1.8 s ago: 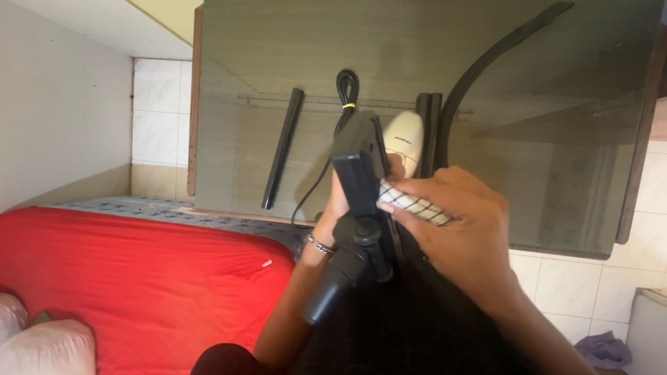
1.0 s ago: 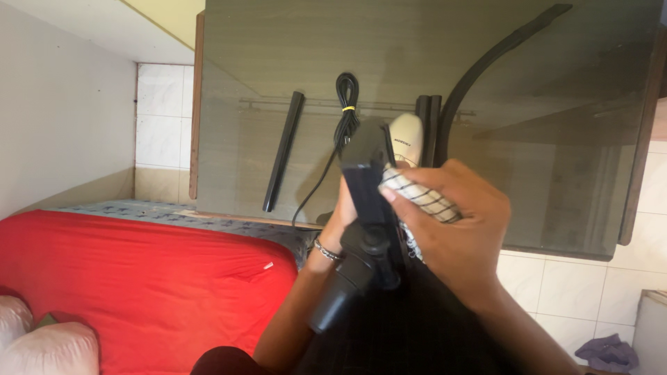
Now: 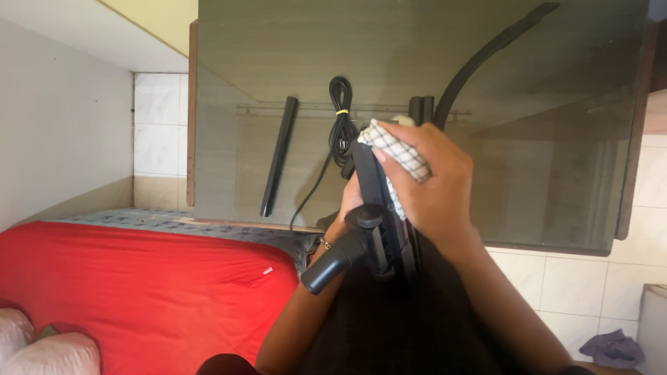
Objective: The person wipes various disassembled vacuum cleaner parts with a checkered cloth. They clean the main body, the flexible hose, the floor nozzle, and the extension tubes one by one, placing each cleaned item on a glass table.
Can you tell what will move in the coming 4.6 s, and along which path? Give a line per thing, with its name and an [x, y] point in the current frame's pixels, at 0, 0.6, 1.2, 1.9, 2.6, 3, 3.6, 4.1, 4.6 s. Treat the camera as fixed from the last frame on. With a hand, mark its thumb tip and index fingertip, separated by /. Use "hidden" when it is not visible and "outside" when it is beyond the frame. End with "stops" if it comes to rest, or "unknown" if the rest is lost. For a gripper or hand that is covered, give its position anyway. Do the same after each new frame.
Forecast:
black vacuum floor nozzle: [377, 214] [376, 178] [412, 206] [401, 177] [374, 171] [355, 160] [362, 141] [353, 150] [342, 134]
checkered cloth: [396, 154] [436, 213] [418, 159] [415, 131] [445, 183] [465, 208] [424, 147] [424, 170] [464, 184]
left hand: [370, 157]/[391, 158] [396, 185]/[379, 121] [422, 233]/[425, 163] [398, 156]/[393, 125] [308, 132]/[325, 118] [272, 122]/[296, 109] [298, 126]/[295, 101] [290, 140]/[289, 117] [285, 132]/[278, 106]
right hand: [380, 155]/[385, 128] [429, 204]/[431, 192] [418, 145]/[403, 144] [416, 108]/[411, 105] [420, 170]/[408, 180] [419, 187]/[415, 201] [419, 164]/[408, 144] [426, 188]/[407, 156] [463, 165]/[455, 133]

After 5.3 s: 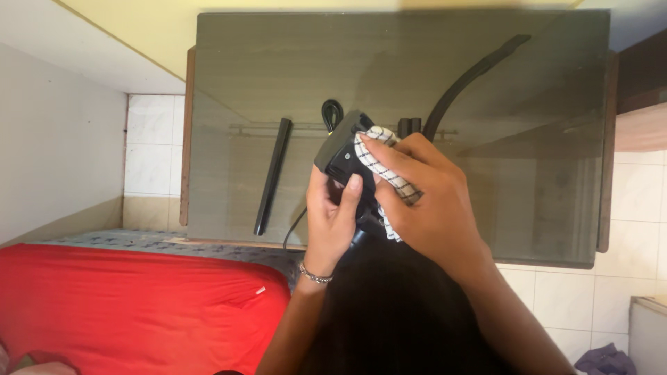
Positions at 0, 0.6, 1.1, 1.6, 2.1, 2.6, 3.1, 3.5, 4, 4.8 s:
black vacuum floor nozzle: [349, 161] [362, 178] [363, 174] [300, 136] [342, 151] [335, 171] [320, 147] [305, 148] [287, 165] [302, 177]
checkered cloth: [384, 169] [414, 216] [427, 223] [461, 226] [385, 150] [416, 187] [345, 229] [340, 235] [340, 254] [322, 257]
left hand: [358, 176]/[346, 143] [348, 182]/[338, 158] [333, 176]/[326, 156] [222, 150]/[227, 127] [309, 151]/[302, 126] [282, 155]/[281, 133] [251, 170]/[247, 149] [244, 161]/[236, 148] [288, 173]/[276, 142] [295, 216]/[316, 216]
right hand: [384, 181]/[368, 139] [402, 197]/[388, 170] [418, 206]/[400, 179] [458, 207]/[453, 188] [383, 139]/[390, 130] [419, 157]/[404, 169] [371, 185]/[350, 176] [329, 211]/[329, 220] [333, 242]/[332, 242] [313, 247]/[314, 244]

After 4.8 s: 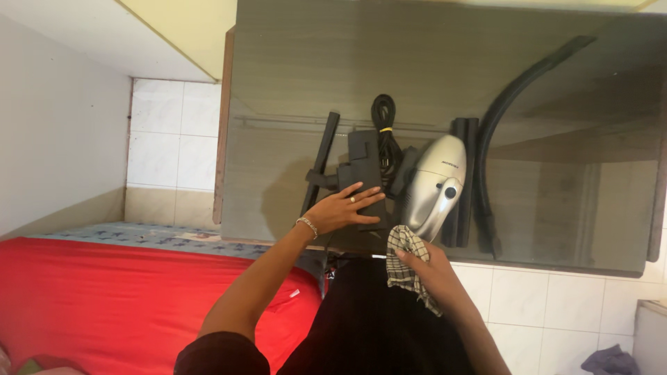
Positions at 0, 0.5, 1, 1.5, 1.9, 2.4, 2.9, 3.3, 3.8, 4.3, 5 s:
checkered cloth: [406, 262] [400, 257] [402, 250] [410, 241] [423, 227] [493, 209] [532, 207] [513, 204] [568, 179] [607, 166] [659, 143]
black extension tube: [320, 165] [320, 165] [320, 165] [313, 163] [303, 152] [536, 163] [610, 144] [587, 172] [591, 225] [605, 223] [595, 195]
left hand: [354, 216]/[377, 217] [342, 209]/[366, 213] [336, 205]/[344, 189] [312, 193]/[299, 193] [309, 178]/[300, 177] [468, 205]/[484, 203] [536, 212]/[528, 199] [526, 228]/[503, 221] [501, 241]/[513, 278] [482, 255]/[504, 293] [438, 221]/[469, 228]
right hand: [400, 252]/[393, 248] [393, 247]/[389, 246] [396, 240]/[392, 237] [403, 232]/[399, 229] [443, 199]/[411, 206] [532, 181]/[476, 163] [573, 176]/[507, 156] [524, 183]/[496, 165] [575, 143]/[571, 140] [626, 127]/[621, 123] outside

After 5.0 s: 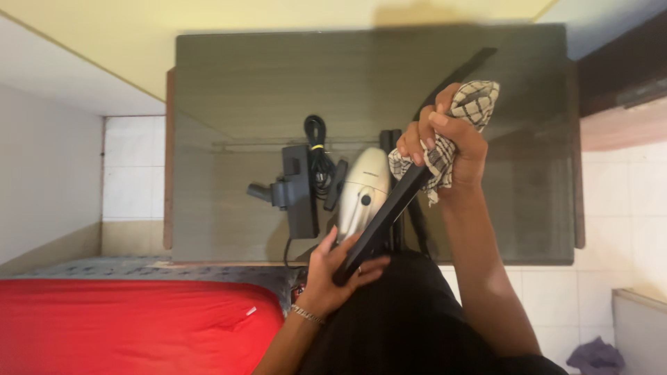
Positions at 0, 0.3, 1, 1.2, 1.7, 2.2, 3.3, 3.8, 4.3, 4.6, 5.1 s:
checkered cloth: [443, 144] [424, 144] [357, 193] [352, 198] [404, 224] [389, 159] [397, 152] [392, 199] [375, 189] [378, 187] [384, 192]
black extension tube: [404, 193] [392, 186] [373, 109] [322, 105] [279, 109] [372, 191] [366, 197] [297, 190] [292, 151] [326, 146] [242, 128]
left hand: [333, 228]/[366, 232] [315, 212]/[352, 200] [312, 169]/[348, 157] [319, 151]/[334, 141] [288, 105]/[290, 120] [377, 192]/[382, 196] [365, 224]/[353, 219] [293, 201]/[299, 175] [283, 155]/[258, 124] [318, 138]/[327, 136] [280, 131]/[256, 118]
right hand: [439, 118]/[442, 108] [406, 131]/[414, 120] [334, 190]/[342, 179] [335, 192]/[338, 181] [393, 185]/[370, 188] [377, 130]/[379, 128] [425, 113]/[395, 127] [395, 162]/[383, 179] [370, 190]/[375, 182] [371, 194]/[376, 186] [393, 201]/[401, 167]

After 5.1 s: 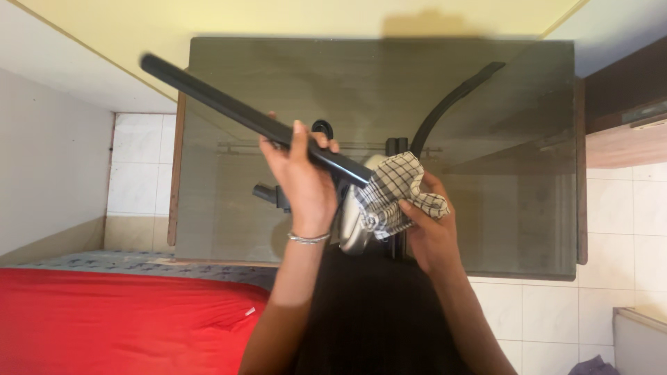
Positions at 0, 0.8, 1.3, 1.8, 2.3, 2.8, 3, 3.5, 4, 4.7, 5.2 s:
checkered cloth: [396, 194] [382, 206] [374, 222] [373, 230] [379, 219] [380, 217] [370, 235] [373, 222] [369, 244] [426, 242] [458, 208]
black extension tube: [261, 123] [252, 137] [260, 138] [247, 117] [307, 127] [297, 138] [291, 124] [317, 101] [320, 107] [314, 107] [375, 186]
left hand: [299, 127]/[275, 114] [289, 135]/[265, 124] [292, 137]/[271, 126] [299, 142]/[287, 126] [294, 125]/[320, 113] [286, 141]/[314, 134] [283, 140]/[312, 129] [302, 112]/[333, 92] [306, 121]/[333, 99] [302, 120]/[326, 124] [329, 212]/[327, 192]
right hand: [405, 204]/[414, 171] [396, 219]/[396, 176] [388, 237]/[381, 185] [379, 240]/[374, 203] [375, 229]/[378, 200] [373, 229]/[375, 200] [368, 228]/[367, 204] [378, 235]/[373, 209] [383, 232]/[369, 209] [452, 222]/[432, 210] [481, 204]/[466, 168]

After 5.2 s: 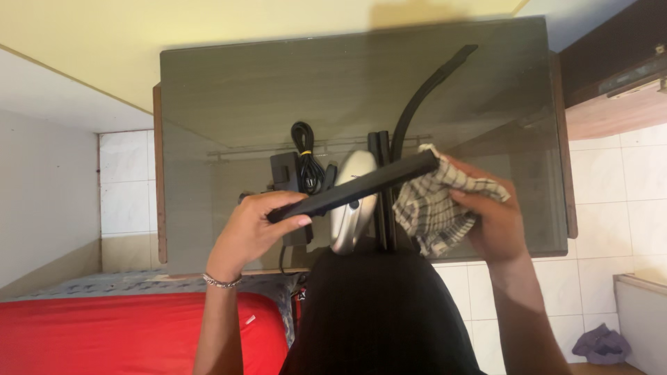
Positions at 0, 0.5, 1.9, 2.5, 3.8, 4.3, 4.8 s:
checkered cloth: [438, 203] [443, 208] [410, 213] [371, 276] [489, 250] [506, 262] [488, 262]
black extension tube: [352, 189] [348, 197] [295, 166] [276, 168] [431, 158] [422, 159] [423, 159]
left hand: [309, 220]/[305, 199] [304, 225]/[297, 202] [306, 152]/[298, 140] [294, 166]/[302, 187] [441, 174]/[425, 172] [426, 180]/[417, 174] [440, 175]/[418, 175]
right hand: [460, 197]/[441, 162] [455, 209]/[446, 176] [380, 230]/[392, 230] [378, 242]/[374, 244] [509, 224]/[495, 220] [505, 262]/[505, 239] [508, 243]/[485, 236]

